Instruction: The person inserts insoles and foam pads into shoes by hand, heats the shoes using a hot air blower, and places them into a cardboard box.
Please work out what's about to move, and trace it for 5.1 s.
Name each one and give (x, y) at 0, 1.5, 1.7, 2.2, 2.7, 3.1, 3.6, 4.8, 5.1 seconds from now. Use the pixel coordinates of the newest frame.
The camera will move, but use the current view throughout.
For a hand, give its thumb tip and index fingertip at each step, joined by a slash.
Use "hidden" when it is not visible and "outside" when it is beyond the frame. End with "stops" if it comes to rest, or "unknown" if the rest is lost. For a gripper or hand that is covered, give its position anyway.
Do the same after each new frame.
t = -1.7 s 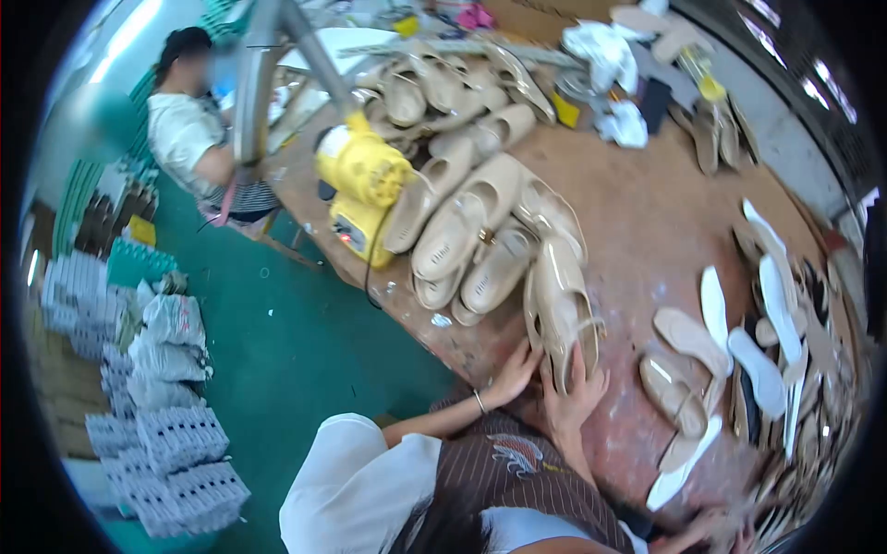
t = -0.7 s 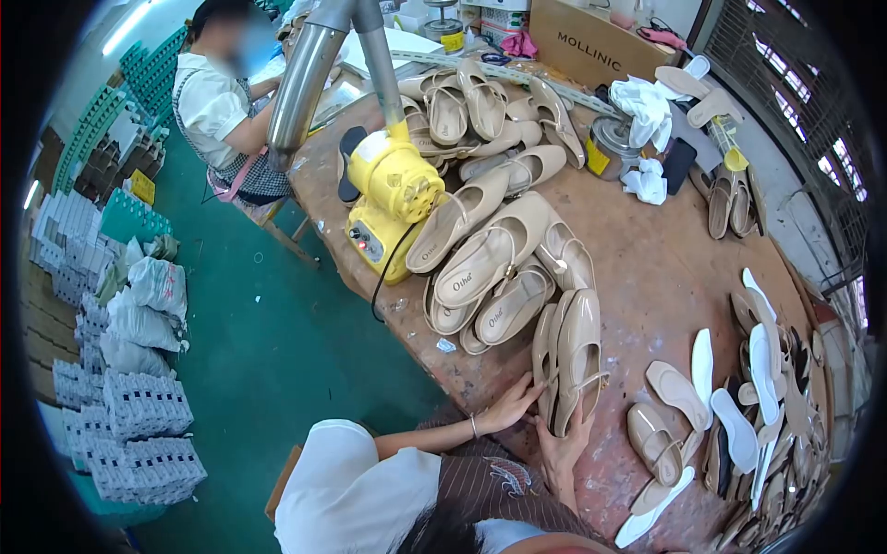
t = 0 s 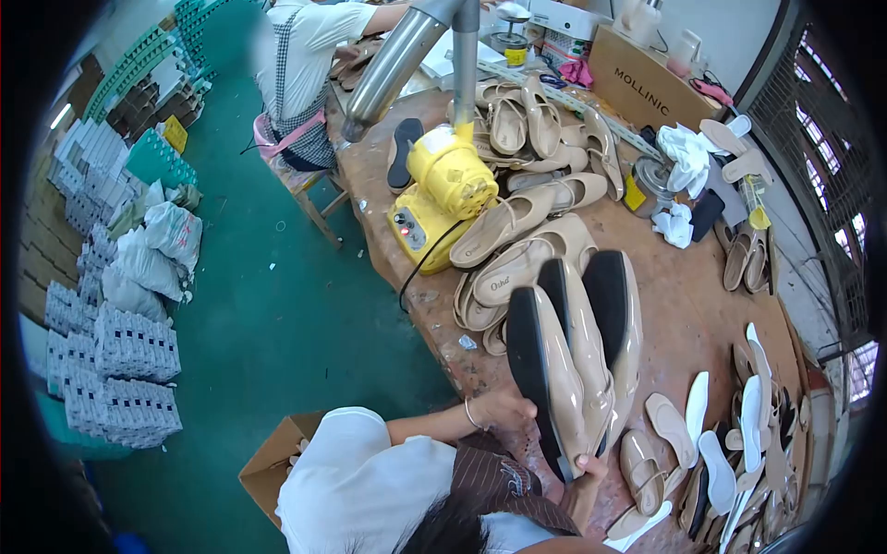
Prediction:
stack of three beige shoes: (572, 357) (330, 181) (325, 191) (309, 218) (466, 256) (511, 192) (548, 140) hidden hidden
beige strap shoe: (502, 226) (502, 226) (502, 226) (502, 226) (502, 226) (502, 226) (502, 226) (520, 225) (509, 225)
left hand: (521, 411)/(553, 383) (294, 188)/(316, 178) (288, 200)/(308, 185) (262, 243)/(277, 221) (390, 299)/(426, 238) (558, 101)/(577, 56) (496, 226)/(487, 211) (492, 250)/(477, 232) (471, 244)/(467, 246)

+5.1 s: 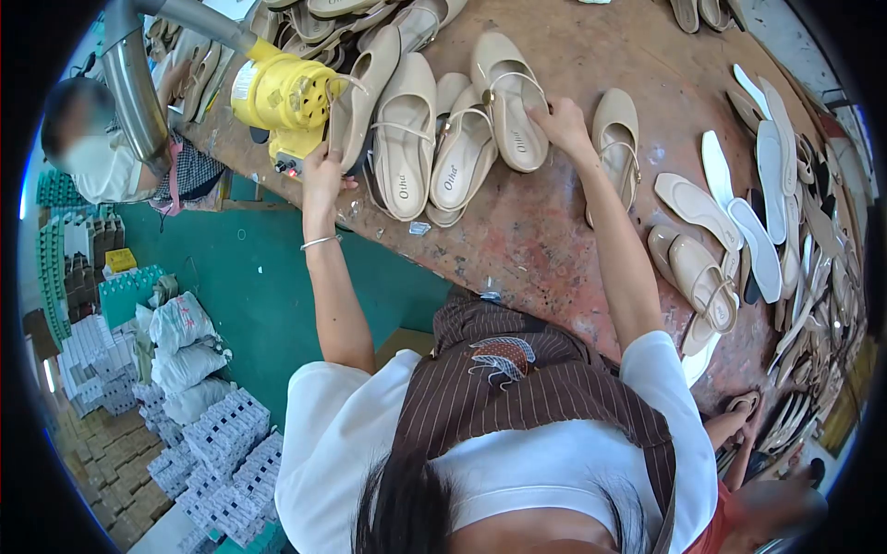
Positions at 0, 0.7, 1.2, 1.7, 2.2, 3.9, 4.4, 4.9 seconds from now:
beige strap shoe: (363, 97) (398, 121) (413, 131) (394, 121) (368, 154) (178, 219) (176, 257) (208, 268)
beige strap shoe: (509, 101) (487, 142) (543, 104) (455, 127) (407, 136) (221, 197) (207, 224) (232, 226)
beige strap shoe: (464, 152) (456, 140) (471, 108) (415, 124) (397, 152) (205, 210) (193, 240) (221, 249)
beige strap shoe: (405, 136) (388, 139) (376, 142) (374, 143) (327, 170) (167, 239) (174, 280) (215, 290)
left hand: (339, 146)/(342, 148) (390, 199)/(376, 176) (411, 195)/(404, 171) (418, 180)/(402, 165) (338, 233)/(354, 213) (191, 245)/(201, 216) (195, 271)/(207, 230) (239, 264)/(243, 221)
right hand: (536, 119)/(538, 104) (479, 182)/(492, 160) (515, 160)/(530, 126) (455, 183)/(461, 150) (402, 287)/(374, 225) (536, 259)/(521, 251) stops

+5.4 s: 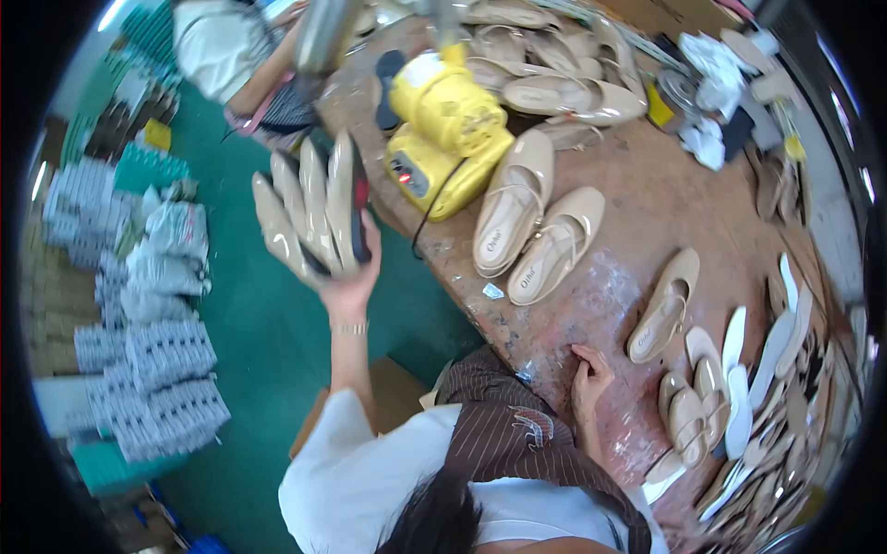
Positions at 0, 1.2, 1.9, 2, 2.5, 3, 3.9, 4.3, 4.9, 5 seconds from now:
beige strap shoe: (664, 305) (664, 305) (659, 283) (641, 263) (542, 252) (557, 262) (440, 231) (331, 152) (309, 146) (314, 167)
stacked pair of beige shoes: (513, 202) (513, 202) (521, 218) (519, 232) (514, 269) (520, 272) (405, 269) (311, 191) (292, 188) (297, 215)
left hand: (314, 240)/(343, 209) (553, 153)/(553, 107) (508, 255)/(507, 244) (503, 274)/(502, 255) (519, 324)/(517, 291) (531, 313)/(522, 282) (347, 266)/(379, 236) (271, 196)/(295, 173) (249, 200)/(266, 173) (251, 229)/(267, 197)
right hand: (583, 361)/(574, 349) (605, 363)/(602, 350) (654, 324)/(659, 310) (641, 309)/(646, 293) (551, 312)/(564, 293) (554, 320)/(565, 294) (493, 332)/(477, 313) (557, 349)/(549, 340) (562, 347)/(551, 343) (545, 345)/(532, 343)

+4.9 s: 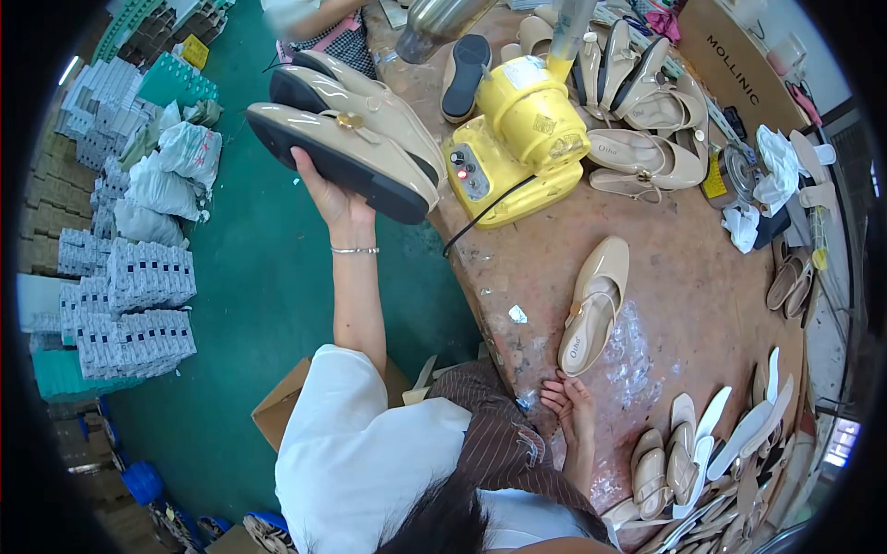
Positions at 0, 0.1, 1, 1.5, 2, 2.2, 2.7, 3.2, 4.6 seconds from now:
beige strap shoe: (377, 108) (378, 133) (484, 234) (409, 144) (390, 120) (389, 142) (593, 293) hidden hidden
stacked pair of beige shoes: (346, 150) (346, 182) (446, 247) (366, 145) (346, 129) (343, 154) (553, 258) (655, 66) (645, 78)
left hand: (295, 149)/(320, 122) (289, 184)/(314, 151) (437, 274)/(460, 258) (355, 165)/(389, 139) (339, 149)/(375, 121) (340, 175)/(388, 143) (479, 290)/(510, 289) (664, 45)/(650, 38) (593, 318)/(584, 292)
right hand: (567, 383)/(558, 376) (556, 379)/(542, 372) (475, 351)/(474, 309) (580, 382)/(580, 369) (593, 369)/(591, 356) (594, 371)/(592, 358) (623, 403)/(627, 387) (699, 510)/(714, 502) (669, 495)/(676, 492)

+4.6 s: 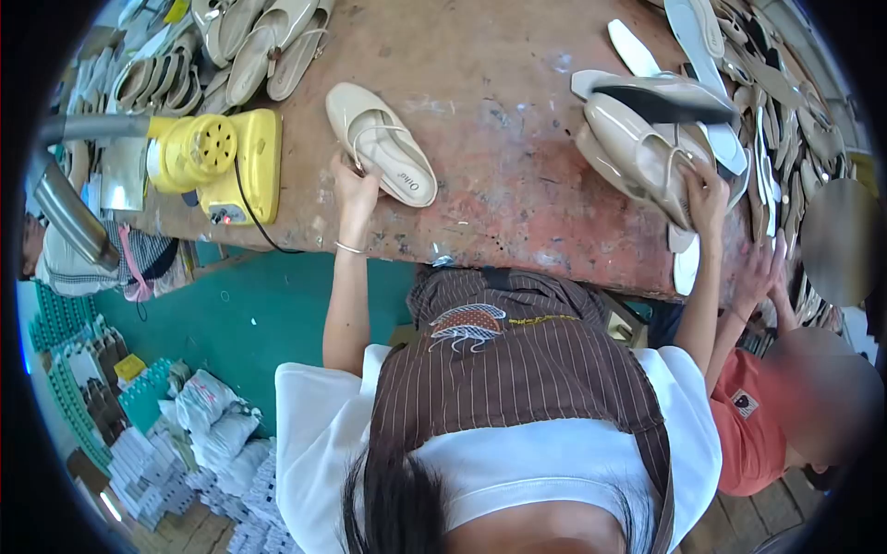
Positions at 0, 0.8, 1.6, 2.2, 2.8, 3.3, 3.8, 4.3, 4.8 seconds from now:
beige strap shoe: (381, 144) (378, 177) stops
pair of glossy beige shoes: (638, 159) (457, 135) (450, 189) (453, 181) (439, 152) (403, 173) (394, 184) (408, 186) (326, 234)
pair of glossy beige shoes: hidden (671, 171) (667, 153) (291, 103) stops
pair of glossy beige shoes: hidden (691, 130) (691, 130) (657, 125) (591, 121) (495, 157) (488, 170) (483, 158) (359, 190)
beige strap shoe: (658, 97) (572, 14) stops
left hand: (374, 163)/(356, 157) (448, 186)/(438, 147) (398, 219)/(449, 195) (388, 203)/(449, 189) (421, 197)/(445, 159) (404, 201)/(406, 152) (406, 204)/(392, 161) (368, 239)/(380, 183) (289, 291)/(304, 224)
right hand: (685, 169)/(688, 158) (560, 189)/(552, 162) (707, 156)/(704, 148) (694, 140)/(697, 137) (586, 145)/(596, 115) (533, 177)/(531, 138) (522, 190)/(525, 147) (497, 197)/(503, 173) (388, 237)/(372, 202)

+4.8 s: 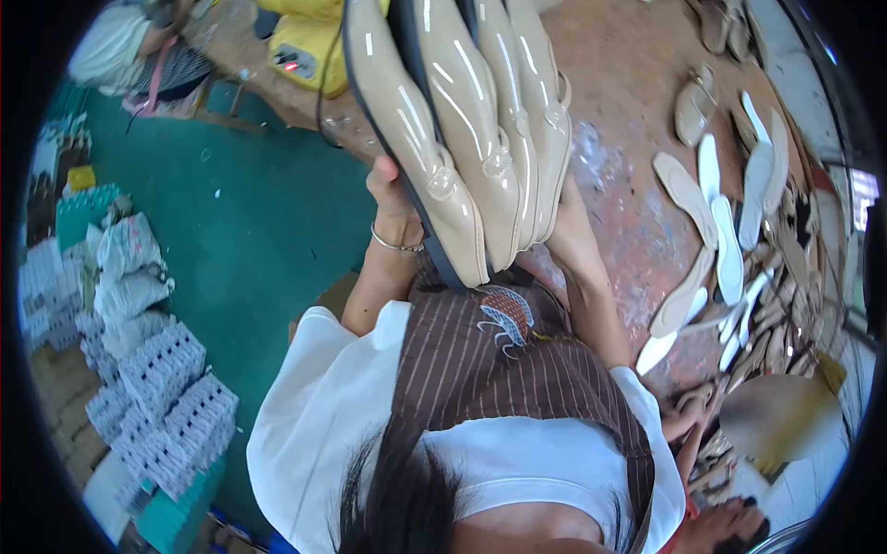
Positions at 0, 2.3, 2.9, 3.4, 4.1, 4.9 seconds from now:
pair of glossy beige shoes: (443, 138) (179, 158) (325, 177) hidden outside hidden
pair of glossy beige shoes: (534, 125) (185, 104) (398, 144) outside outside hidden
beige strap shoe: hidden (663, 261) (663, 261) (663, 261) (663, 261) (643, 215)
left hand: (362, 167)/(414, 115) (137, 192)/(136, 160) (296, 168)/(318, 136) unknown
right hand: (511, 182)/(506, 142) (558, 188)/(548, 187) (554, 187)/(542, 187) (629, 212)/(624, 202) (695, 130)/(709, 124) (670, 259)/(673, 246)

